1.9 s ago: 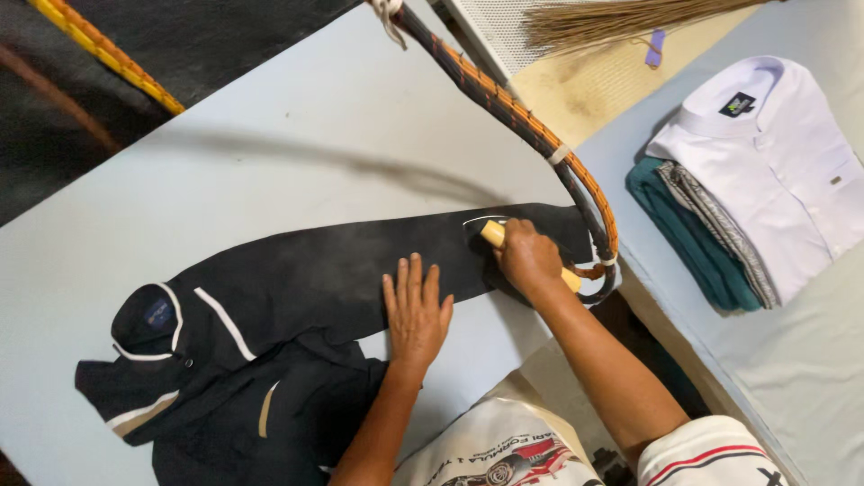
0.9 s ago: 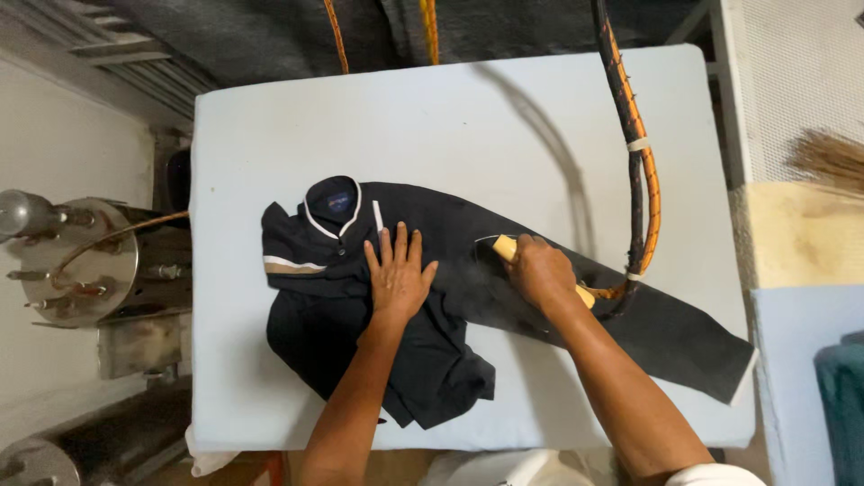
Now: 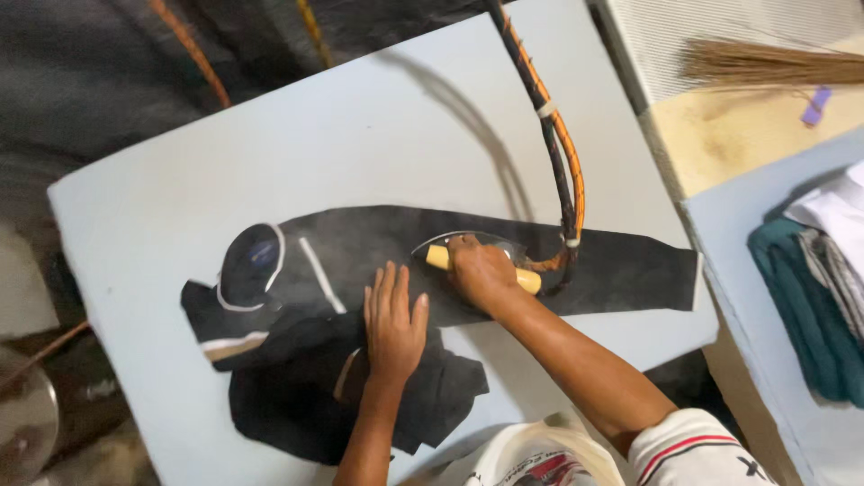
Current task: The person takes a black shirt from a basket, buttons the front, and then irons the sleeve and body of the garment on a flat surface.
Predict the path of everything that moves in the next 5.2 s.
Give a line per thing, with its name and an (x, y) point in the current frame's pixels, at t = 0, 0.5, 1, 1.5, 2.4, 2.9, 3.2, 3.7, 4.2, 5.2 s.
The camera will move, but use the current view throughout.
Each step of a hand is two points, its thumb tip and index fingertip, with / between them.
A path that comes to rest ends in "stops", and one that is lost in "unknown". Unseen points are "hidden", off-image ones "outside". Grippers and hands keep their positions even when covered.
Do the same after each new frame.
black long-sleeved shirt with white trim: (354, 317) (354, 317) (354, 317) (354, 317) (339, 329) (341, 331) (330, 317) (335, 322) (319, 299) (315, 289)
steam iron with pale wooden handle: (473, 267) (620, 280) (639, 216) (635, 143) (648, 139) (648, 139) (648, 139) (648, 139) (648, 139) (639, 125)
left hand: (423, 299)/(402, 269) (589, 299)/(584, 259) (682, 240)/(675, 187) (620, 256)/(609, 211) (267, 344)/(243, 338) (227, 333)/(204, 332) (211, 345)/(203, 345) (221, 332)/(202, 335) (205, 313)/(179, 313) (649, 133)/(650, 116)
right hand: (451, 267)/(458, 252) (626, 260)/(644, 248) (657, 185)/(677, 183) (655, 116)/(671, 106) (376, 250)/(366, 226) (313, 249)/(316, 230) (320, 197)/(326, 187) (353, 229)/(342, 202) (642, 179)/(647, 179) (644, 131)/(654, 114)

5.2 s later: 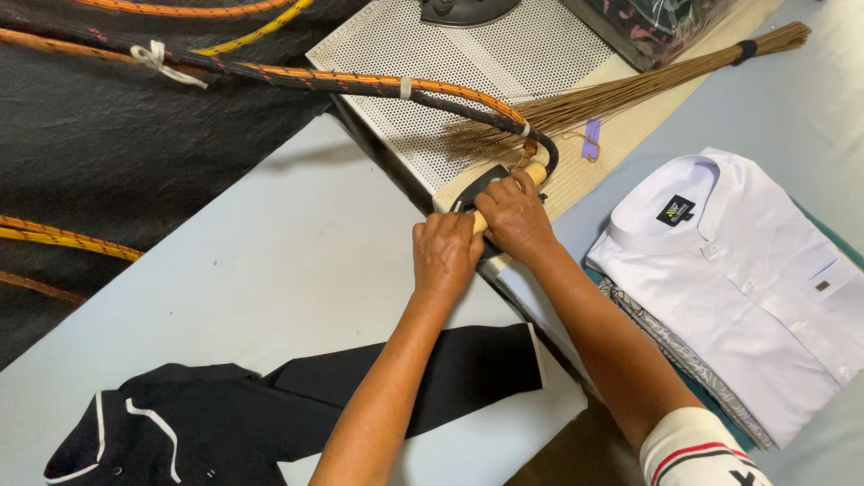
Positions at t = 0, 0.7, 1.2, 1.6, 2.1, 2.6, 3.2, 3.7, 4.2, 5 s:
black long-sleeved shirt with white trim: (229, 439) (229, 439) outside outside outside (297, 481) (250, 450) (218, 484) (295, 435) (320, 424)
steam iron with pale wooden handle: (497, 203) (467, 232) stops
left hand: (481, 232)/(475, 217) (331, 376)/(299, 350) outside outside outside/(167, 450) outside/(146, 485) outside outside outside outside
right hand: (487, 221)/(485, 208) (388, 320)/(376, 299) (244, 401)/(239, 373) (206, 437)/(164, 402) outside/(243, 460) (276, 444)/(276, 421) outside outside (399, 383)/(421, 366) (342, 381)/(349, 368)

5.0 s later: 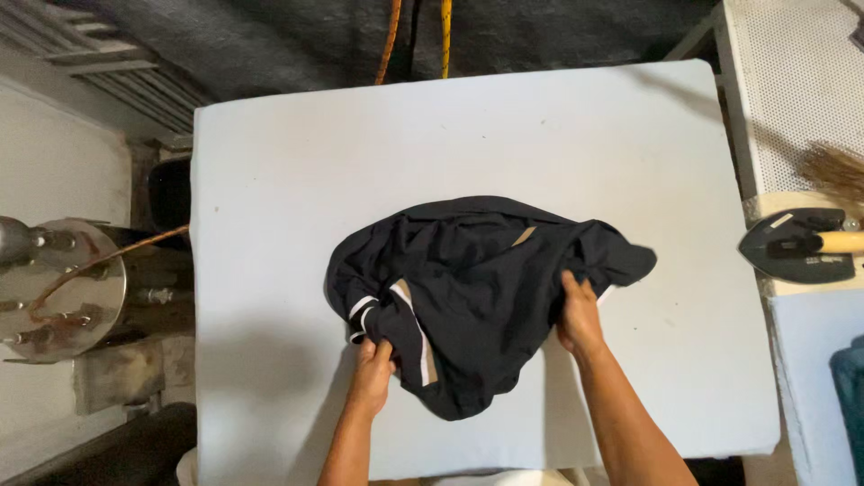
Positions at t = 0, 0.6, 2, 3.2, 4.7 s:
black long-sleeved shirt with white trim: (466, 290) (447, 251) (423, 250) (408, 251) (452, 265)
left hand: (391, 337)/(398, 326) (283, 338)/(282, 323) (372, 335)/(353, 314) (347, 332)/(313, 320) (400, 388)/(377, 380)
right hand: (568, 272)/(562, 267) (677, 222)/(705, 223) (622, 234)/(642, 216) (667, 261)/(676, 247) (638, 323)/(642, 308)

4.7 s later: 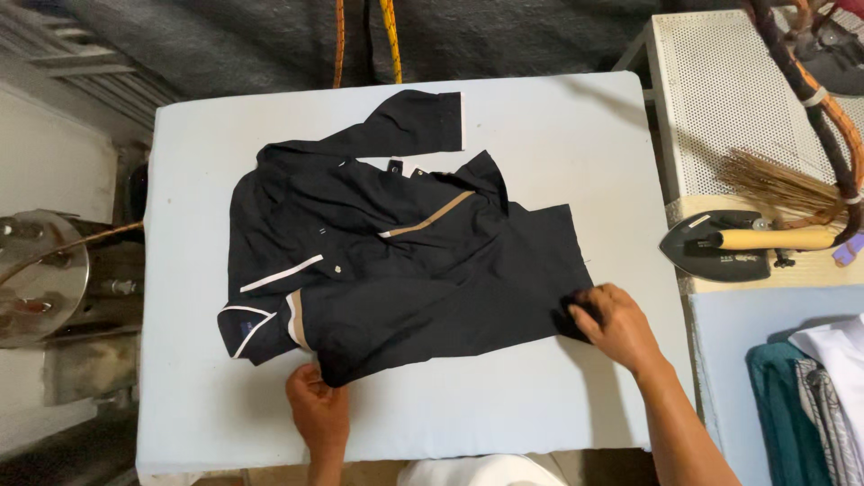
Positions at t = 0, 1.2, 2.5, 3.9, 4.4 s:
black long-sleeved shirt with white trim: (398, 257) (392, 276) (385, 233) (356, 256) (353, 239)
left hand: (344, 375)/(323, 367) (282, 343)/(243, 342) (304, 338)/(301, 295) (333, 401)/(325, 362) (292, 304)/(266, 282)
right hand: (573, 315)/(580, 301) (457, 251)/(470, 218) (430, 400)/(431, 396) (433, 224)/(436, 193) (594, 377)/(598, 355)

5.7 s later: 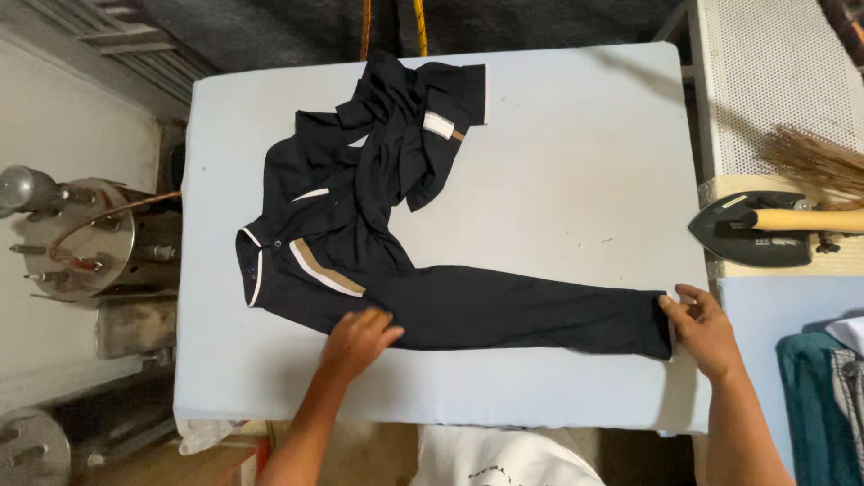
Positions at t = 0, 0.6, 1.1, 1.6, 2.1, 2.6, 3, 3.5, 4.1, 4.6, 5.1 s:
black long-sleeved shirt with white trim: (358, 223) (339, 208) (369, 206) (347, 226) (347, 226) (325, 210) (346, 216) stops
steam iron with pale wooden handle: (756, 228) (756, 228) (756, 228) (756, 228) (756, 228) (756, 228) (756, 228) (756, 228) (756, 228) (756, 228) (724, 226)
left hand: (399, 331)/(388, 319) (369, 225)/(363, 220) (527, 340)/(532, 307) (577, 359)/(576, 309) (420, 264)/(422, 245) (370, 227)/(371, 225) (407, 341)/(388, 302) (401, 353)/(379, 312) (568, 351)/(576, 311) (622, 355)/(622, 309) (663, 354)/(664, 307)
right hand: (660, 299)/(670, 289) (656, 332)/(671, 336) (656, 348)/(673, 338) (592, 333)/(617, 297) (578, 328)/(608, 293) (414, 317)/(425, 273) (421, 303)/(432, 262) (422, 308)/(439, 264) (575, 325)/(596, 292) (694, 299)/(720, 263) (748, 235)/(747, 212)

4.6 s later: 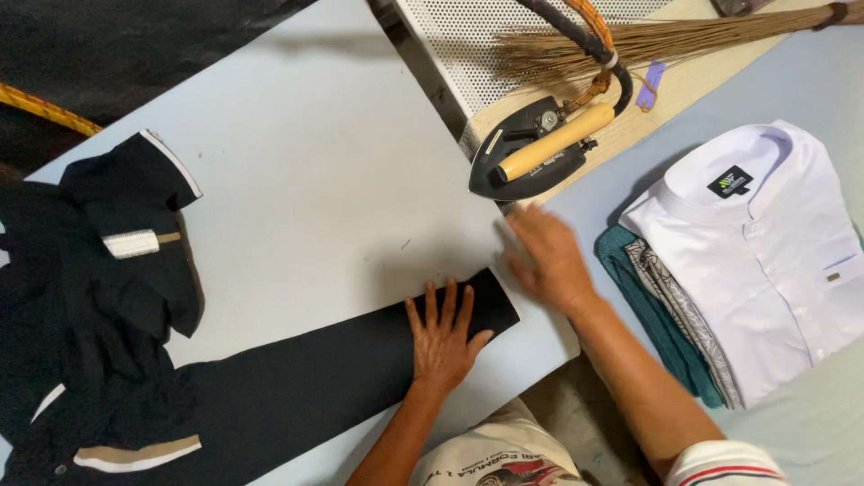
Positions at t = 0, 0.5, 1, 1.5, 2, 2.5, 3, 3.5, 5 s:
steam iron with pale wooden handle: (533, 150) (522, 144) (488, 294) (458, 314) (352, 335) (342, 348) (293, 408) (286, 420) (552, 275)
left hand: (490, 332)/(468, 289) (521, 313)/(500, 267) (415, 359)/(386, 329) (369, 380)/(342, 349) (177, 378)/(178, 364) (229, 467)/(186, 450) outside outside (514, 317)/(524, 282)
right hand: (510, 258)/(509, 217) (527, 164)/(515, 140) (469, 324)/(469, 300) (419, 346)/(424, 323) (282, 382)/(302, 354) (264, 399)/(280, 368) (220, 483)/(232, 447) (233, 473)/(234, 456) (534, 279)/(551, 266)

